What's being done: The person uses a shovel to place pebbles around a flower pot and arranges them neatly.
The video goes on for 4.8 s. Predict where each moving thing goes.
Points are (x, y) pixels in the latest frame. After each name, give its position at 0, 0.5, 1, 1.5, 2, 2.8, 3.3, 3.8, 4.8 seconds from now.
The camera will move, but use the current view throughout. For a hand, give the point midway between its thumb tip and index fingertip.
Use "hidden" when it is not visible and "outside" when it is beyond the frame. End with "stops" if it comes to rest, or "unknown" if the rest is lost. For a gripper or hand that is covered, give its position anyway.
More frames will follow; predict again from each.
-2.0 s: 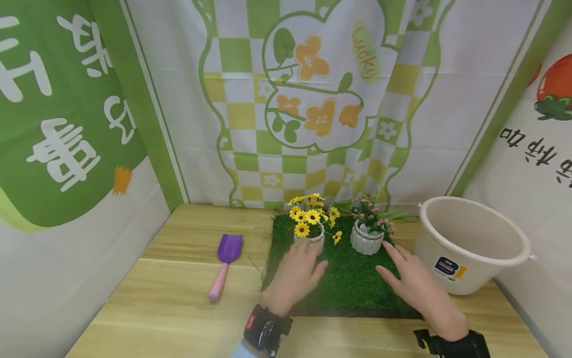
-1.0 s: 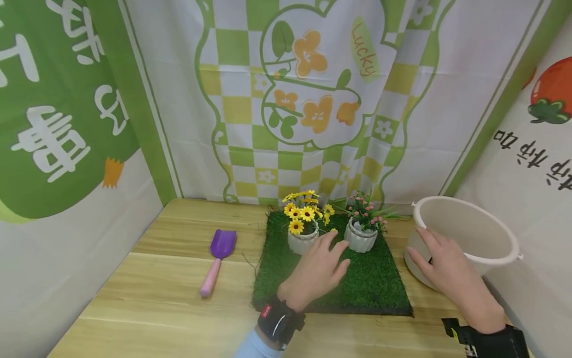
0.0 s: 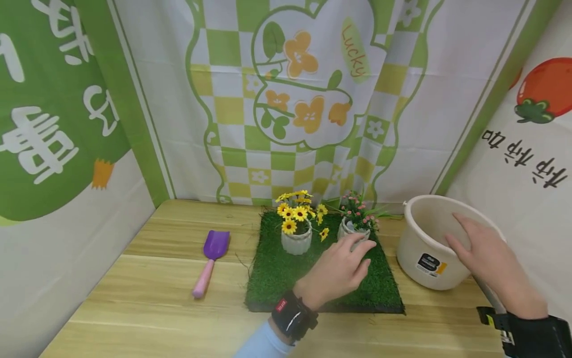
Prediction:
left hand: (362, 249) (378, 252) (389, 260) (401, 257) (405, 254) (423, 248) (430, 256) (422, 249) (417, 261)
right hand: (437, 222) (458, 219) (468, 220) (475, 218) (471, 215) (469, 213) (471, 219) (470, 219) unknown

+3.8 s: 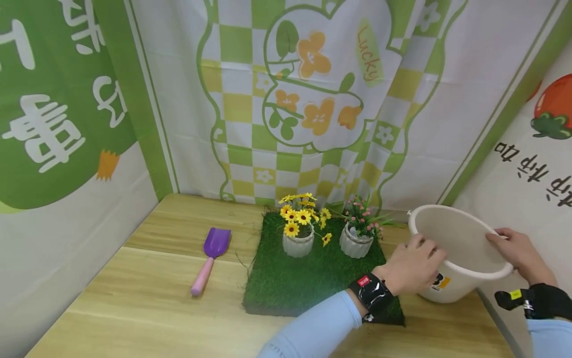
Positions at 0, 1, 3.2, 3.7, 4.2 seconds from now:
cream plastic bucket: (456, 254) (456, 255) (472, 306) (460, 322) (457, 321)
left hand: (426, 261) (421, 273) (410, 343) outside outside

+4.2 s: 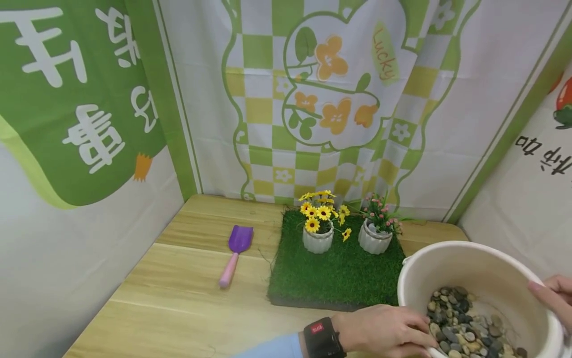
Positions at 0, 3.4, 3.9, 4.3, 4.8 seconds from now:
cream plastic bucket: (480, 309) hidden (467, 307) stops
left hand: (419, 350) (233, 261) (226, 259) (220, 257) (226, 255)

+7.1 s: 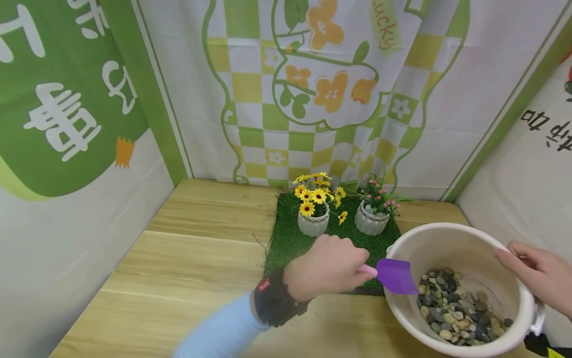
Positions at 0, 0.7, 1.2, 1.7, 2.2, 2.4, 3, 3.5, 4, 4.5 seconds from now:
cream plastic bucket: (459, 289) (461, 292) (457, 292) (459, 291) (463, 291) (466, 290) (467, 288) (466, 288) (470, 290) (473, 292)
purple shovel with pink handle: (381, 273) (398, 289) (403, 303) (420, 315) (422, 315) (420, 310) (427, 307) (427, 297) (449, 294) (458, 295)
scoopful of pebbles: hidden hidden hidden hidden hidden hidden hidden hidden (473, 307) (487, 307)
left hand: (351, 269) (376, 285) (385, 289) (407, 295) (408, 296) (405, 294) (407, 295) (405, 289) (423, 297) (433, 296)
right hand: (488, 257) (481, 259) (475, 257) (481, 251) (490, 257) stops

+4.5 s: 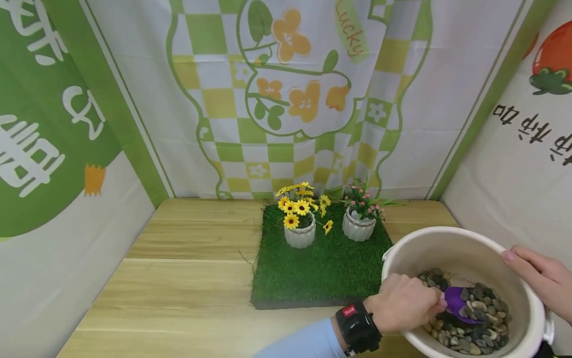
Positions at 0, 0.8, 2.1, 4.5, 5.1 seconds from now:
purple shovel with pink handle: (449, 299) (457, 297) (403, 282) (281, 268) (265, 259)
scoopful of pebbles: (477, 309) (488, 303) (431, 282) (301, 260) (290, 253)
left hand: (423, 302) (427, 300) (380, 286) (265, 277) (254, 264)

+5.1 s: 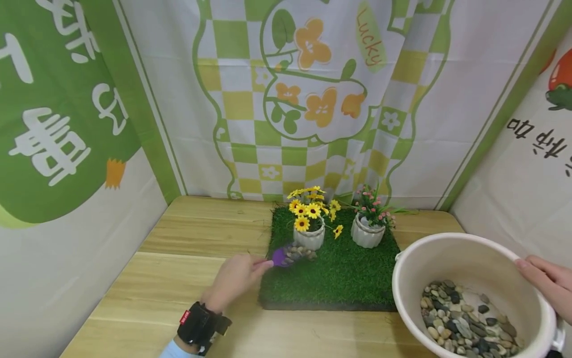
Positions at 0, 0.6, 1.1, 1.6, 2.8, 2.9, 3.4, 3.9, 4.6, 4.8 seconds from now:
purple shovel with pink handle: (275, 260) (266, 253) (265, 250) (264, 251) (291, 263) (292, 263) (302, 262) (306, 258) (313, 255) (316, 256)
scoopful of pebbles: (299, 255) (286, 249) (281, 246) (283, 246) (305, 255) (307, 255) (313, 254) (315, 250) (309, 251) (309, 251)
left hand: (264, 263) (254, 260) (251, 257) (251, 258) (278, 266) (279, 266) (288, 263) (293, 259) (298, 258) (299, 258)

